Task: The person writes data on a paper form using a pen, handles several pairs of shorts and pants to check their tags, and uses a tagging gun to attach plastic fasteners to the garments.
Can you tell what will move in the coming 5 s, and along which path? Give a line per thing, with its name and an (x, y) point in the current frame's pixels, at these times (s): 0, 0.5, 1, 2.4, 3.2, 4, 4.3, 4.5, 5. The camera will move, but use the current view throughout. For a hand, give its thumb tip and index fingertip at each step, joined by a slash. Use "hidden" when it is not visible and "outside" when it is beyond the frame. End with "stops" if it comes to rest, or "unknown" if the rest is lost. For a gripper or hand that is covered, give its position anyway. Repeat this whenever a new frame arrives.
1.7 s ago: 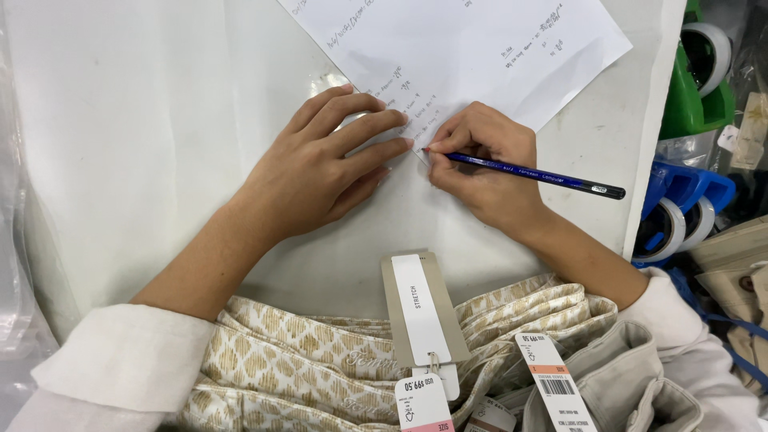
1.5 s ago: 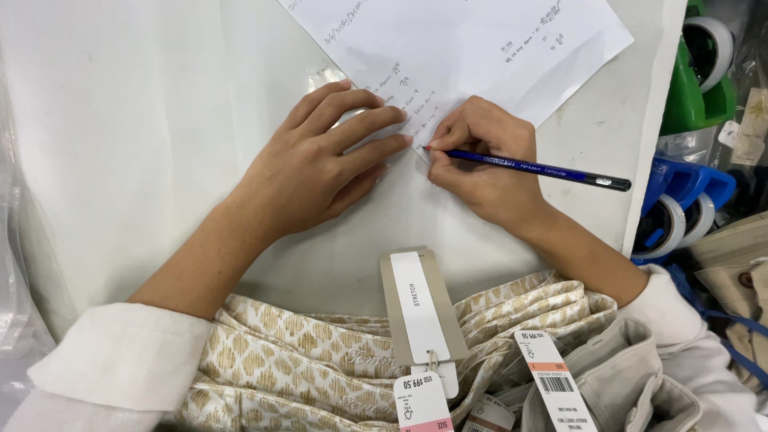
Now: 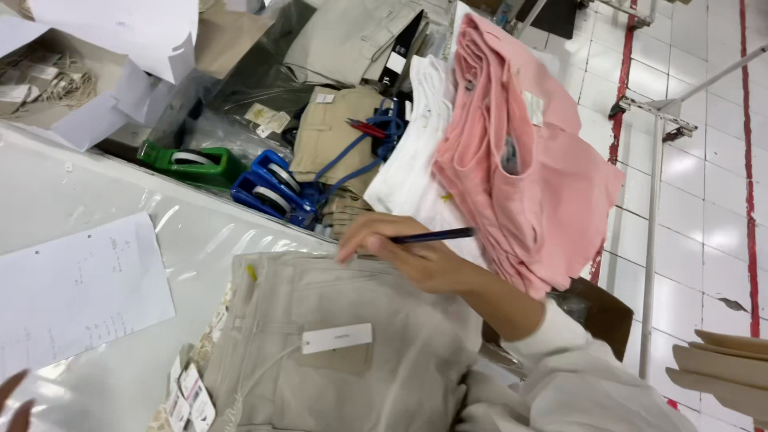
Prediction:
dark blue pen: (420, 238) (604, 42) (629, 86) (542, 83) (585, 55) (614, 47) (558, 72) (325, 157) (106, 273)
right hand: (370, 239)/(341, 259) (552, 72)/(546, 69) (580, 122)/(578, 94) (535, 102)/(541, 99) (553, 79)/(546, 84) (581, 69)/(577, 52) (594, 57)/(540, 58) (327, 133)/(306, 168) (119, 318)/(115, 318)

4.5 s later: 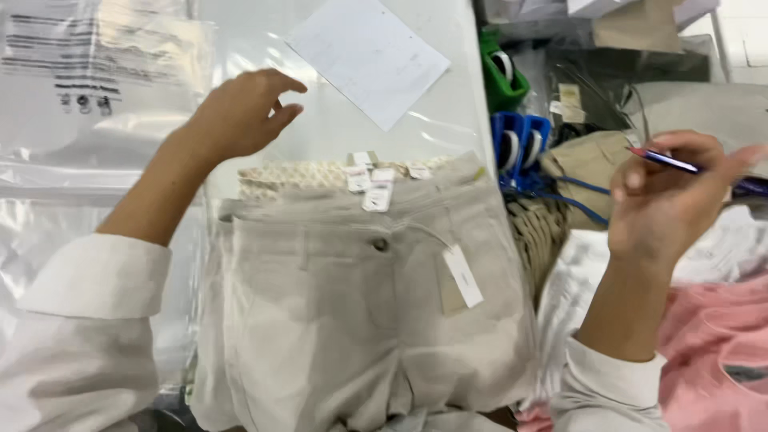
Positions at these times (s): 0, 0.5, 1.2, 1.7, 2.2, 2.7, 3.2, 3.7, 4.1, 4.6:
dark blue pen: (702, 172) (407, 70) (403, 98) stops
left hand: (304, 117)/(312, 105) (354, 140)/(362, 116) stops
right hand: (747, 161)/(665, 161) (377, 99)/(376, 96) (371, 116)/(369, 111) stops

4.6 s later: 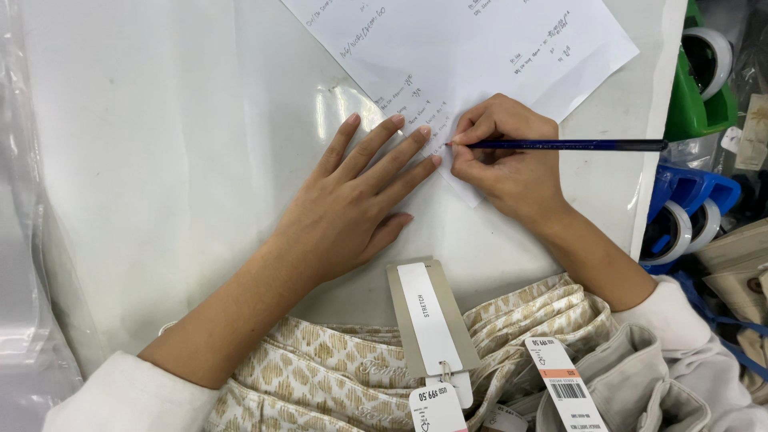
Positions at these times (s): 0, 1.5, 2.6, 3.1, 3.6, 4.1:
dark blue pen: (557, 145) (559, 146) (582, 133) outside outside outside
stack of light beige shorts: (624, 394) (624, 394) (624, 394) (624, 394) outside outside
left hand: (411, 219)/(439, 163) (409, 220)/(438, 165) (412, 218)/(441, 163) (236, 231)/(294, 169) outside unknown
right hand: (456, 149)/(462, 154) (458, 141)/(467, 150) (474, 129)/(490, 135) outside outside outside

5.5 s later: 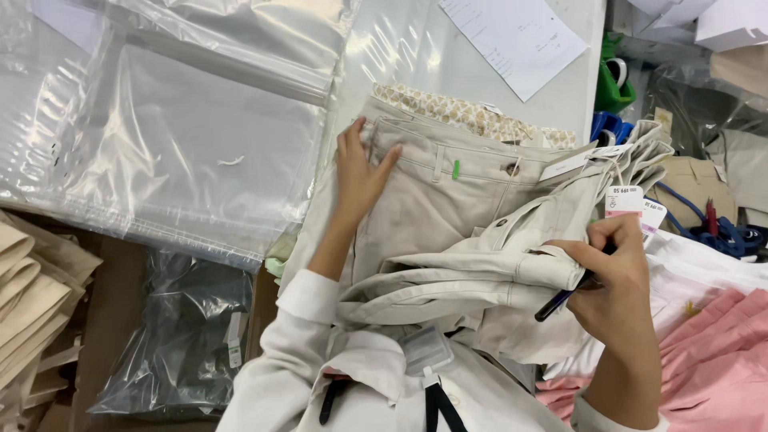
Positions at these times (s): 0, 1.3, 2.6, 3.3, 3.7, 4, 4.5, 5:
dark blue pen: (572, 286) (556, 263) (548, 271) (582, 185) (651, 209) (616, 187) (660, 233) (634, 229)
stack of light beige shorts: (468, 240) (462, 236) (468, 233) (459, 233) (469, 233) (484, 227) (496, 229) (504, 230)
left hand: (403, 156)/(377, 128) (422, 173)/(417, 156) (393, 159)/(368, 139) (327, 142)/(368, 156) (334, 157)/(365, 158) (341, 159)/(359, 162) (342, 161)/(355, 158) (334, 159)/(358, 156)
right hand: (571, 272)/(549, 249) (515, 271)/(491, 247) (576, 253)/(485, 230) (546, 140)/(576, 103) (618, 183)/(622, 169) (613, 186)/(591, 173) (588, 234)/(621, 204) (591, 236)/(619, 206)

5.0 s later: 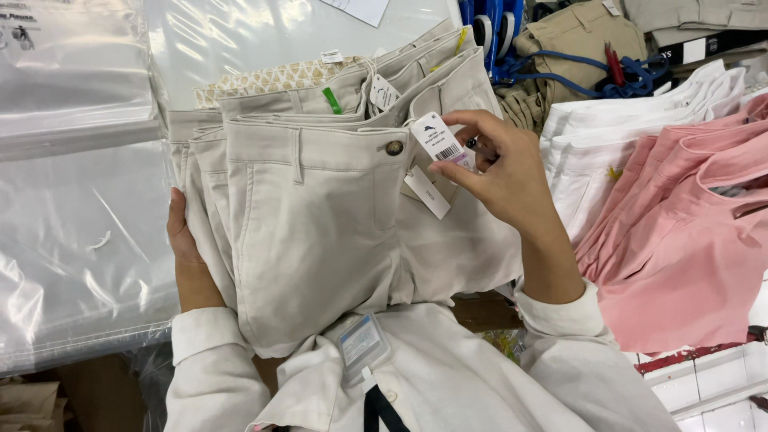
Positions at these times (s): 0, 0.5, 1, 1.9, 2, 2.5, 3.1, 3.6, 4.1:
dark blue pen: (474, 144) outside outside outside stops
stack of light beige shorts: (348, 204) (338, 189) (401, 24) stops
left hand: (169, 197)/(198, 179) (222, 94)/(256, 122) (337, 35)/(344, 9) stops
right hand: (437, 170)/(447, 126) outside/(505, 31) outside (354, 9)/(353, 1) stops

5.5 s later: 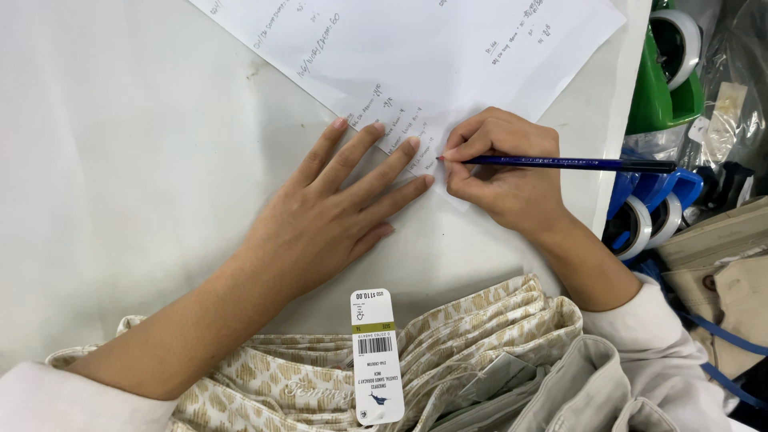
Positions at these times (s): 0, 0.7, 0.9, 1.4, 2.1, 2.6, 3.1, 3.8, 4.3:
dark blue pen: (556, 162) (557, 159) (558, 157) (560, 158) (561, 159) (558, 158) (562, 157) (620, 140) (588, 146)
left hand: (396, 233)/(432, 183) (396, 234)/(434, 183) (396, 234)/(433, 184) (396, 235)/(433, 184) (396, 234)/(433, 183) (395, 234)/(433, 183) (396, 235)/(434, 184) (399, 236)/(428, 182) (134, 309)/(104, 219)
right hand: (449, 167)/(454, 171) (452, 164)/(456, 168) (451, 163)/(456, 168) (455, 161)/(457, 165) (454, 156)/(458, 162) (452, 155)/(456, 160) (453, 151)/(457, 157) (498, 134)/(509, 140) (482, 130)/(481, 129)

